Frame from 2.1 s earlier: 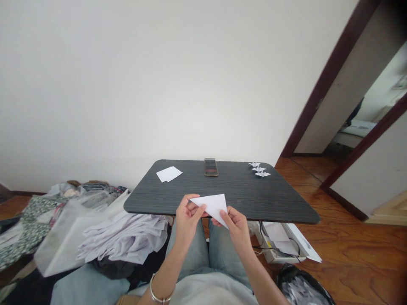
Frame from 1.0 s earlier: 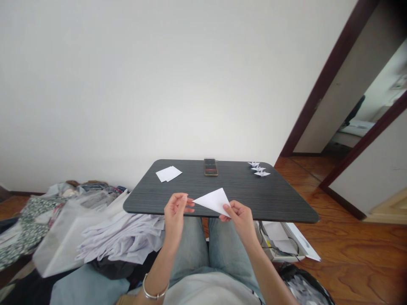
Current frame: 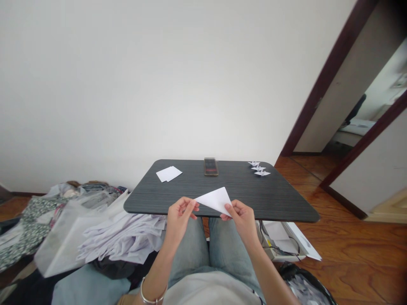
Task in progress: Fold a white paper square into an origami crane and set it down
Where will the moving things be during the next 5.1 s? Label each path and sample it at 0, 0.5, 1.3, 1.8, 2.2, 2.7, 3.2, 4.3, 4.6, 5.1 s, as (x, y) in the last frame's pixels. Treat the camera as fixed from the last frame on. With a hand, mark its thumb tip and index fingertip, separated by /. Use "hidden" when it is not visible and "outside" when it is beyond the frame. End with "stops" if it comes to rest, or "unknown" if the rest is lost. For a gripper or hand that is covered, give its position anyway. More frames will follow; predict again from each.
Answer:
left hand: (196, 201)/(197, 205) (193, 201)/(195, 204) (212, 206)/(208, 201) (207, 204)/(202, 192) (212, 204)/(215, 191) (214, 206)/(216, 196) (215, 205)/(216, 195) (216, 206)/(217, 197) stops
right hand: (226, 204)/(226, 212) (226, 203)/(227, 211) (216, 202)/(216, 204) (217, 202)/(218, 205) (218, 198)/(215, 196) (226, 200)/(219, 198) (222, 210)/(222, 205) (216, 209)/(222, 197) (216, 210)/(221, 198) unknown

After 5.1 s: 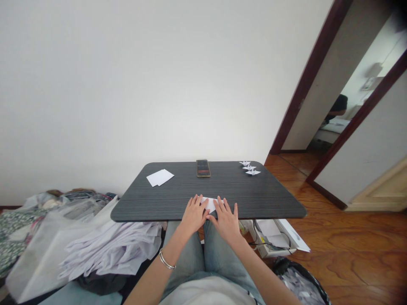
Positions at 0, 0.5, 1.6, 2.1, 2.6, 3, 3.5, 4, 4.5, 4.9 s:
white paper folded into a triangle: (210, 204) (210, 204) (209, 204) (210, 205) (208, 204) (203, 205) (205, 205) (205, 205) (209, 206) (215, 216)
left hand: (208, 210)/(209, 201) (209, 210)/(208, 200) (207, 210)/(206, 198) (207, 211)/(206, 200) (202, 201)/(196, 189) (198, 190)/(199, 194) (200, 189)/(200, 190) (201, 189)/(201, 191) (208, 196)/(206, 201) (214, 203)/(212, 210)

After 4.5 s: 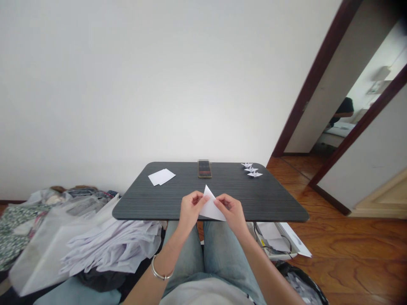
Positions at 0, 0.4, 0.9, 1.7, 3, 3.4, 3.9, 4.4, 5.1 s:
white paper folded into a triangle: (211, 207) (216, 216) (218, 218) (216, 218) (214, 217) (205, 205) (205, 201) (206, 205) (208, 206)
left hand: (210, 197)/(207, 202) (215, 204)/(213, 210) (218, 205)/(216, 210) (222, 206)/(215, 213) (222, 208)/(217, 213) (209, 203)/(206, 203) (205, 200)/(204, 194) (212, 231)/(215, 216) (210, 230)/(211, 213)
right hand: (214, 201)/(214, 205) (217, 195)/(216, 200) (216, 195)/(219, 201) (219, 191)/(222, 200) (219, 194)/(224, 202) (220, 196)/(223, 200) (217, 202)/(219, 210) (221, 205)/(222, 213) (223, 204)/(223, 206)

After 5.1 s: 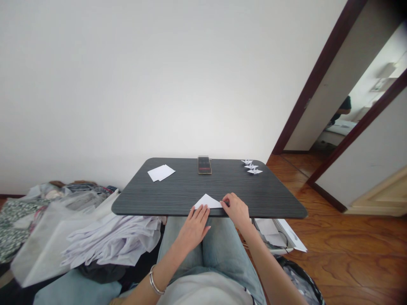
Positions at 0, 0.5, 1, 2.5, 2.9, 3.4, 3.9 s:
left hand: (210, 226)/(211, 210) (210, 224)/(210, 208) (211, 223)/(211, 208) (206, 222)/(210, 210) (199, 221)/(204, 208) (196, 223)/(199, 210) (194, 224)/(198, 211)
right hand: (223, 201)/(223, 202) (220, 218)/(215, 208) (219, 218)/(213, 207) (216, 218)/(215, 208) (217, 220)/(217, 209) (209, 225)/(206, 208) (205, 227)/(202, 208)

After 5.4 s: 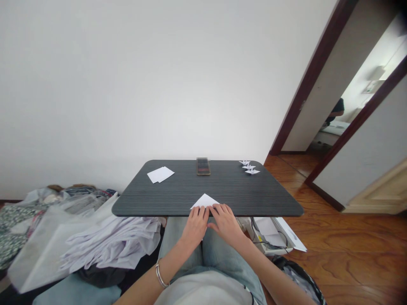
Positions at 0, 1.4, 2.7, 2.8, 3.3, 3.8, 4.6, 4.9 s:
left hand: (206, 221)/(209, 207) (189, 221)/(193, 211) (204, 219)/(211, 208) (200, 219)/(208, 209) (184, 220)/(191, 210) (196, 222)/(201, 210) (207, 222)/(212, 208) (201, 222)/(204, 208)
right hand: (208, 223)/(209, 208) (219, 220)/(221, 208) stops

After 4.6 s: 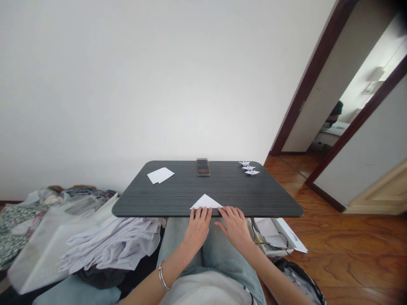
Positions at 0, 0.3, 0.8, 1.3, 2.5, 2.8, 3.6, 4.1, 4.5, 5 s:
left hand: (207, 222)/(212, 208) (201, 222)/(204, 208) (194, 222)/(198, 209) (198, 226)/(202, 213) (198, 222)/(201, 211) (197, 222)/(201, 210) (197, 222)/(202, 209) (196, 220)/(203, 209) (189, 221)/(194, 210) (213, 222)/(216, 210)
right hand: (217, 220)/(219, 209) (218, 219)/(221, 209) (219, 219)/(220, 209) (218, 220)/(218, 208) (208, 221)/(205, 210) (213, 220)/(211, 210) (229, 215)/(227, 207) (219, 222)/(217, 207) unknown

